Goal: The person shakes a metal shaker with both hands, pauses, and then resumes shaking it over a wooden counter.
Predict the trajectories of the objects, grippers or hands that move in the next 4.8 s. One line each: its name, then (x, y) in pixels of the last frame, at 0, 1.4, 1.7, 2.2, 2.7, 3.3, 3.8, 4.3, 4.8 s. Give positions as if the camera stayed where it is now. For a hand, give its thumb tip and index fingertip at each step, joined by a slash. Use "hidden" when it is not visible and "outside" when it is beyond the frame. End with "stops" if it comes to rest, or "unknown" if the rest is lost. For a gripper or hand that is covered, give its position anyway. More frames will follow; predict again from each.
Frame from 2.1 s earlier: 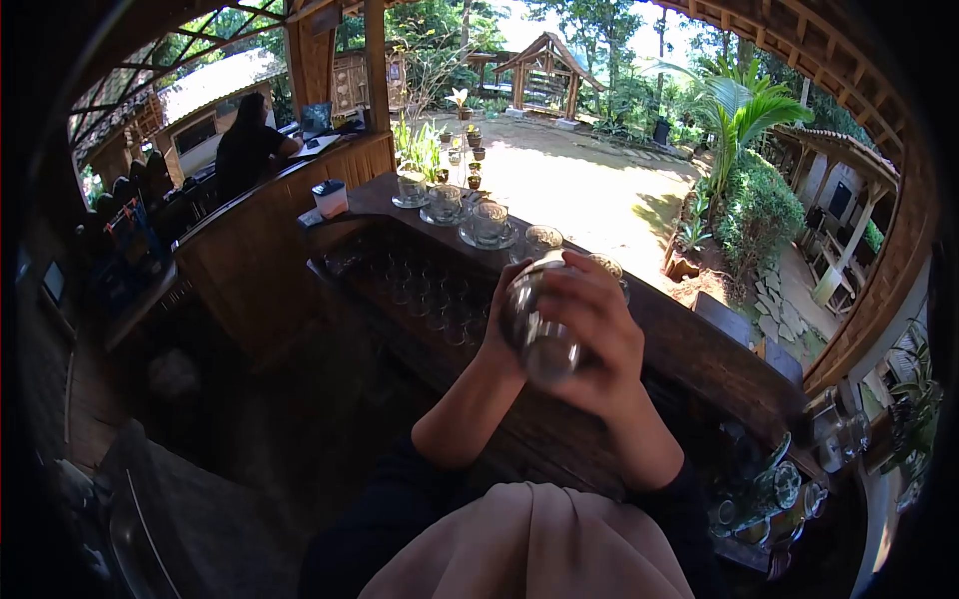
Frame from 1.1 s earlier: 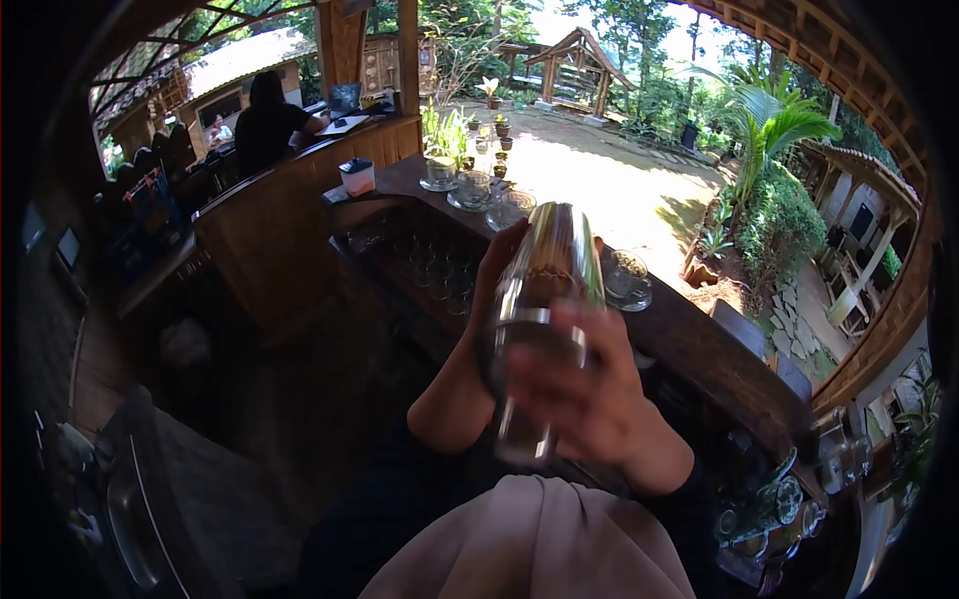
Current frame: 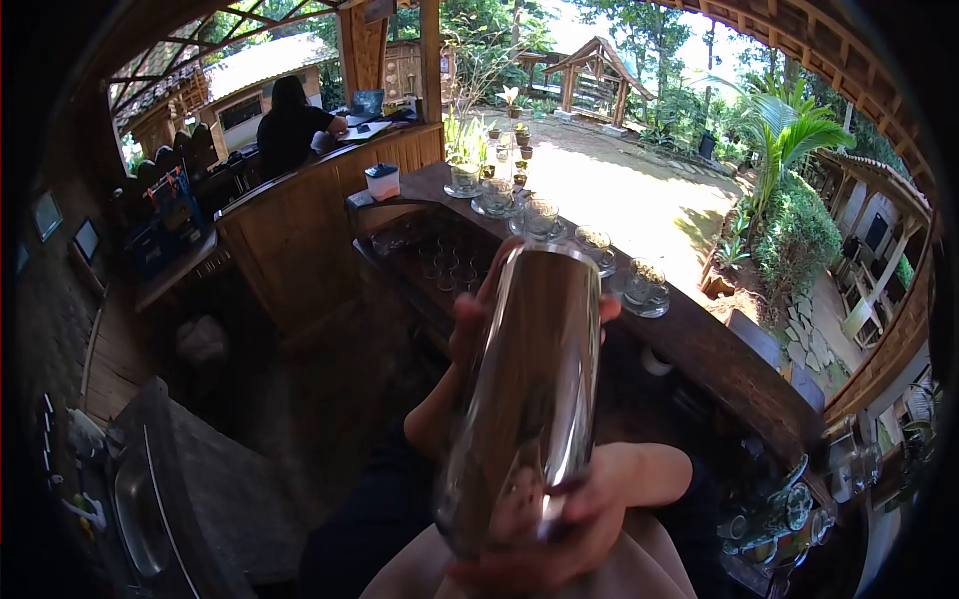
stainless steel cocktail shaker: (523, 401) (594, 350) (583, 306) (583, 307) (600, 298) (603, 302) (583, 306) (587, 298) (606, 297)
left hand: (450, 283)/(548, 242) (556, 254)/(621, 251) (567, 269)/(603, 258) (549, 265)/(596, 257) (572, 252)/(611, 253) (571, 256)/(610, 253) (558, 259)/(600, 260) (578, 280)/(596, 268) (598, 274)/(620, 271)
right hand: (510, 495)/(474, 519) (565, 420)/(566, 427) (577, 351)/(589, 319) (585, 362)/(589, 335) (599, 355)/(605, 326) (592, 360)/(597, 313) (577, 360)/(581, 313) (578, 350)/(585, 300) (593, 347)/(608, 288)

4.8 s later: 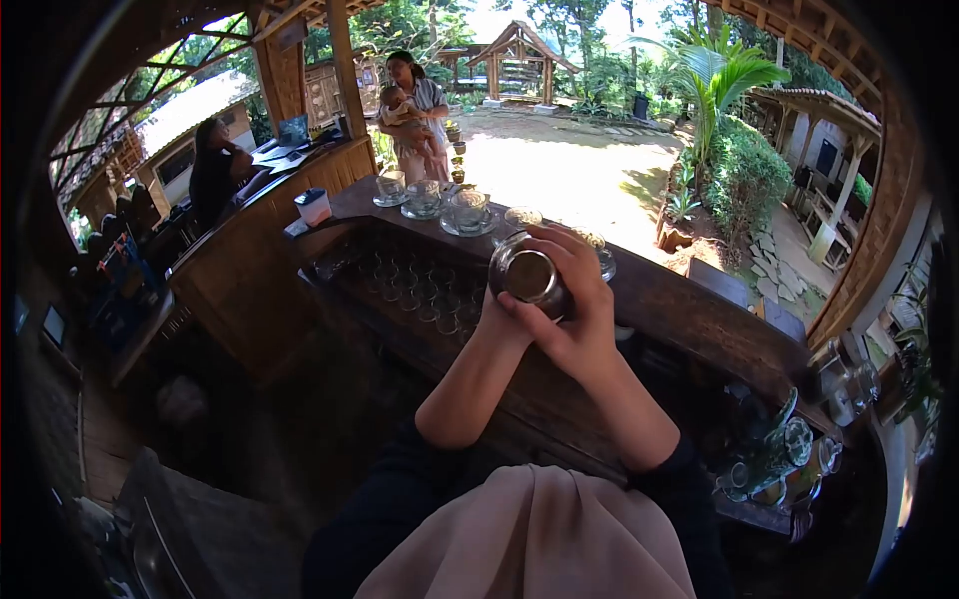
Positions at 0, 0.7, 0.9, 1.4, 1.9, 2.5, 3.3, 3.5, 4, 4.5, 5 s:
stainless steel cocktail shaker: (527, 274) (518, 354) (512, 318) (511, 320) (494, 311) (488, 298) (470, 395) (475, 283) (468, 301) (461, 316) (463, 318)
left hand: (524, 253)/(544, 244) (467, 250)/(549, 226) (474, 250)/(535, 244) (482, 258)/(566, 256) (463, 248)/(516, 237) (483, 261)/(532, 250) (365, 275)/(441, 222) (470, 247)/(500, 247) (450, 245)/(495, 242) (448, 261)/(495, 251) (437, 246)/(481, 233)
right hand: (513, 329)/(513, 265) (507, 450)/(482, 469) (491, 398)/(490, 390) (500, 389)/(492, 372) (487, 385)/(479, 368) (483, 325)/(482, 283) (482, 485)/(469, 512) (472, 344)/(465, 297) (466, 377)/(457, 349) (456, 391)/(442, 375) (465, 406)/(444, 389)

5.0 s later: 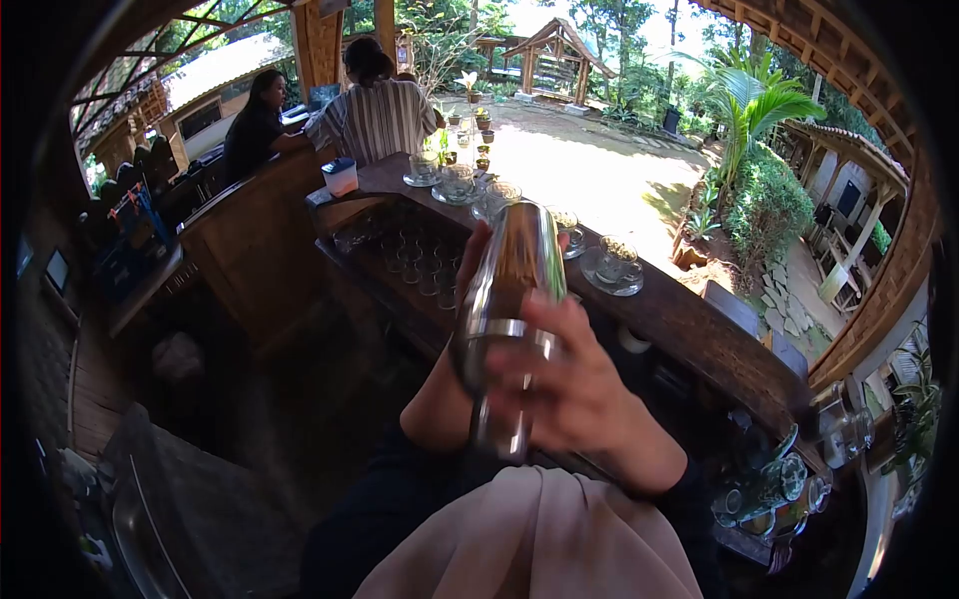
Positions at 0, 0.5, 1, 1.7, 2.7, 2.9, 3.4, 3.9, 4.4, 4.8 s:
stainless steel cocktail shaker: (512, 319) (524, 316) (530, 337) (567, 317) (623, 272) (675, 385) (780, 423) (825, 468) (843, 503) (857, 472)
left hand: (484, 238)/(535, 232) (506, 242)/(568, 244) (501, 262)/(545, 241) (545, 261)/(583, 257) (581, 249)/(616, 243) (647, 237)/(714, 238) (791, 304)/(823, 301) (851, 332)/(882, 364) (888, 377)/(911, 392) (893, 376)/(906, 409)
right hand: (512, 414)/(497, 396) (518, 403)/(506, 386) (522, 430)/(512, 418) (559, 380)/(561, 340) (599, 329)/(619, 273) (611, 471)/(605, 502) (731, 485)/(723, 493) (768, 518)/(772, 520) (776, 546)/(775, 554) (824, 509)/(859, 485)

